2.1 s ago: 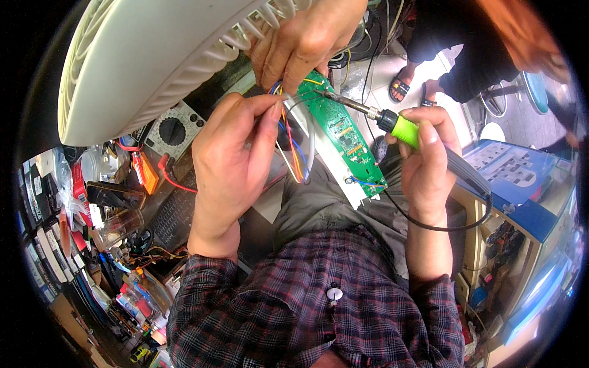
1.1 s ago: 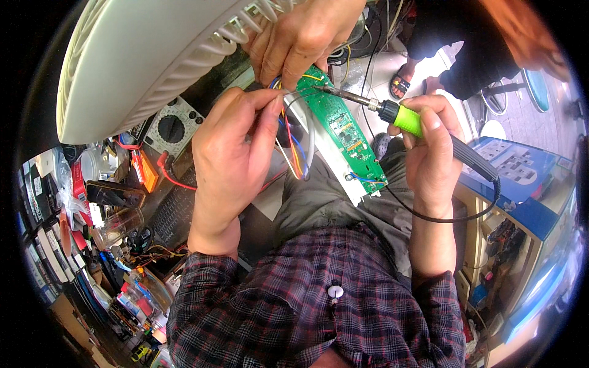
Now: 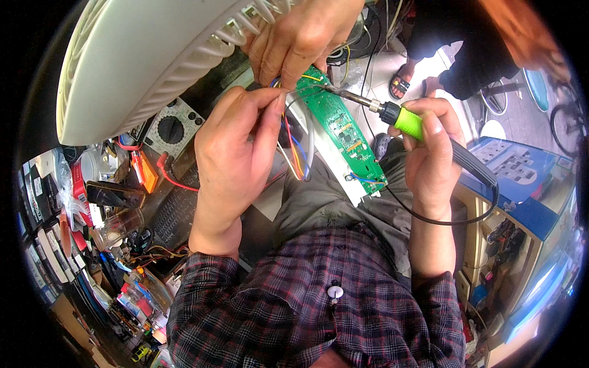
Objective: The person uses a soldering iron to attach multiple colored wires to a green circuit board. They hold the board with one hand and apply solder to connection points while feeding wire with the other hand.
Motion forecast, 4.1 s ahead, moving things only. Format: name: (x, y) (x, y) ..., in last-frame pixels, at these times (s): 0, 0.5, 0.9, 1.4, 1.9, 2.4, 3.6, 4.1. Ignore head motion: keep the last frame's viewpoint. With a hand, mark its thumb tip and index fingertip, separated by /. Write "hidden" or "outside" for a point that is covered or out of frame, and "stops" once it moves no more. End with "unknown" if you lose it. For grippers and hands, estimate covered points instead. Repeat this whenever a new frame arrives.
green and black soldering iron: (410, 123) (409, 124) (408, 124) (412, 126) (413, 180) (395, 162) (396, 184) (377, 180)
thin silver solder wire: (296, 90) (292, 89) (289, 90) (262, 102) (263, 137) (255, 139) (265, 138) (285, 115)
left hand: (277, 105)/(278, 99) (274, 104)/(273, 97) (268, 101)/(267, 96) (241, 121)/(233, 109) (236, 155)/(228, 155) (229, 152)/(231, 153) (243, 151)/(243, 150) (266, 131)/(265, 133)
right hand: (429, 113)/(408, 106) (428, 114)/(408, 107) (427, 114)/(407, 107) (433, 118)/(414, 108) (422, 199)/(424, 166) (388, 175)/(398, 147) (392, 197)/(400, 169) (363, 195)/(376, 167)

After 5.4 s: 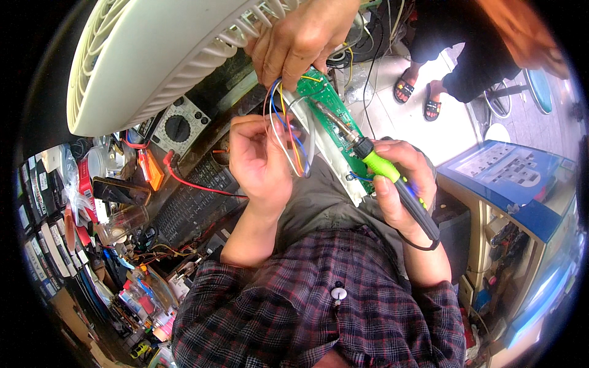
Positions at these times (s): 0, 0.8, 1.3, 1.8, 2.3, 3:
green and black soldering iron: (378, 164) (377, 164) (381, 167) (377, 165) (380, 168) (373, 177)
left hand: (277, 124)/(274, 126) (270, 120)/(269, 121) (269, 123)/(270, 123) (265, 121)/(267, 121) (263, 125)/(266, 124) (271, 118)/(268, 124)
right hand: (370, 179)/(379, 149) (370, 177)/(378, 148) (374, 181)/(384, 152) (368, 179)/(378, 150) (371, 181)/(379, 152) (360, 187)/(370, 161)

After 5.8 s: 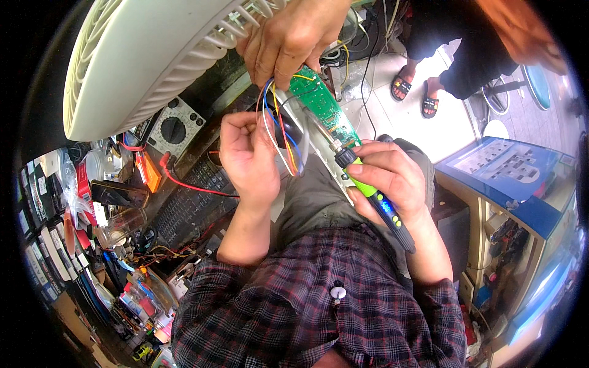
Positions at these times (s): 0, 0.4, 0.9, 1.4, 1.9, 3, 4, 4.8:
green and black soldering iron: (361, 178) (360, 177) (359, 178) (359, 178) (359, 180) (409, 197) (382, 172) (384, 162)
thin silver solder wire: (282, 107) (282, 105) (259, 109) (250, 120) (254, 121) hidden hidden hidden
left hand: (264, 116)/(261, 120) (262, 117)/(260, 122) (253, 122)/(254, 125) (251, 131)/(251, 130) (249, 131)/(253, 135) (283, 137)/(303, 105) (282, 131)/(304, 100) (283, 120)/(308, 99)
right hand: (348, 184)/(351, 167) (347, 182)/(351, 166) (347, 185)/(350, 169) (346, 184)/(350, 168) (347, 186)/(350, 169) (409, 215)/(414, 171) (374, 184)/(383, 153) (378, 174)/(384, 144)

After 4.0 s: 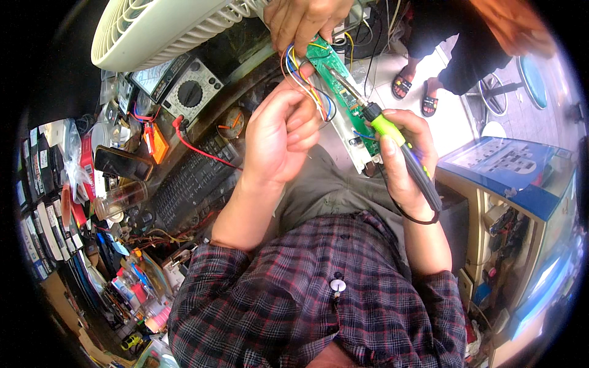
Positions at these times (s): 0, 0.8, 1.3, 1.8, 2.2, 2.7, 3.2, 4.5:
left hand: (296, 92)/(316, 68) (297, 82)/(320, 68) (295, 80)/(313, 67) (318, 77)/(312, 65) stops
right hand: (379, 141)/(386, 114) (382, 134)/(387, 108) (397, 134)/(397, 107) (380, 140)/(385, 113) (378, 138)/(382, 110) stops

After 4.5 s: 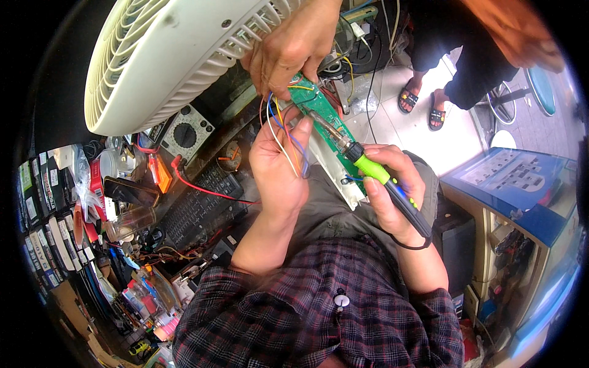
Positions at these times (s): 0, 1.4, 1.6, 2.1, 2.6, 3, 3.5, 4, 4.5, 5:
green and black soldering iron: (370, 167) (370, 168) (370, 168) (402, 171) (406, 172) (422, 207) (386, 206) (382, 156) (381, 162) (382, 169)
thin silver solder wire: hidden hidden hidden hidden (257, 166) (381, 240) (341, 211) hidden hidden hidden
left hand: (306, 120)/(301, 103) (305, 120)/(302, 102) (306, 119)/(303, 101) (304, 123)/(297, 105) (232, 184)/(239, 168) (347, 246)/(364, 231) (297, 219)/(299, 200) (277, 126)/(274, 122) (270, 127)/(272, 123) (282, 112)/(279, 106)
right hand: (361, 182)/(368, 151) (363, 181)/(367, 151) (363, 181)/(367, 151) (395, 185)/(402, 156) (399, 177)/(405, 156) (384, 246)/(411, 207) (356, 216)/(368, 197) (345, 176)/(375, 135) (348, 178)/(373, 143) (353, 183)/(376, 150)

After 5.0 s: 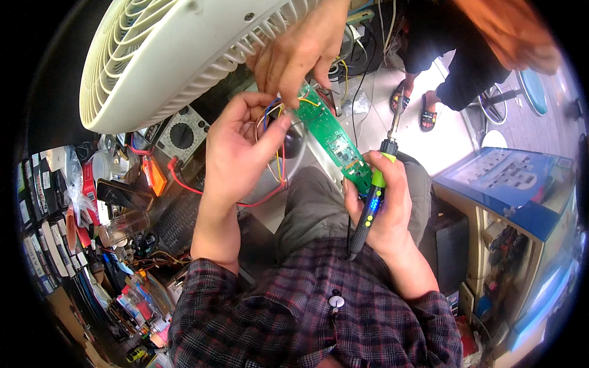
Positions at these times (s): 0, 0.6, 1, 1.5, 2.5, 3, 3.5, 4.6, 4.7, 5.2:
green and black soldering iron: (382, 169) (383, 166) (384, 165) (389, 164) (381, 167) (381, 167) (378, 165) (393, 205) (389, 207) (403, 179)
thin silver solder wire: hidden hidden hidden hidden hidden hidden hidden (360, 233) (359, 232) (293, 175)
left hand: (284, 112)/(280, 107) (284, 127)/(271, 115) (276, 94)/(278, 81) (274, 99)/(291, 96) (254, 107)/(276, 116) (267, 124)/(286, 119) (289, 142)/(252, 100) (335, 242)/(351, 224) (338, 237)/(351, 221) (273, 185)/(267, 173)
right hand: (352, 183)/(377, 150) (355, 179)/(377, 149) (356, 182)/(376, 148) (356, 181)/(380, 153) (351, 183)/(374, 158) (351, 180)/(374, 156) (348, 182)/(371, 152) (349, 228)/(377, 216) (350, 228)/(374, 221) (391, 228)/(391, 180)

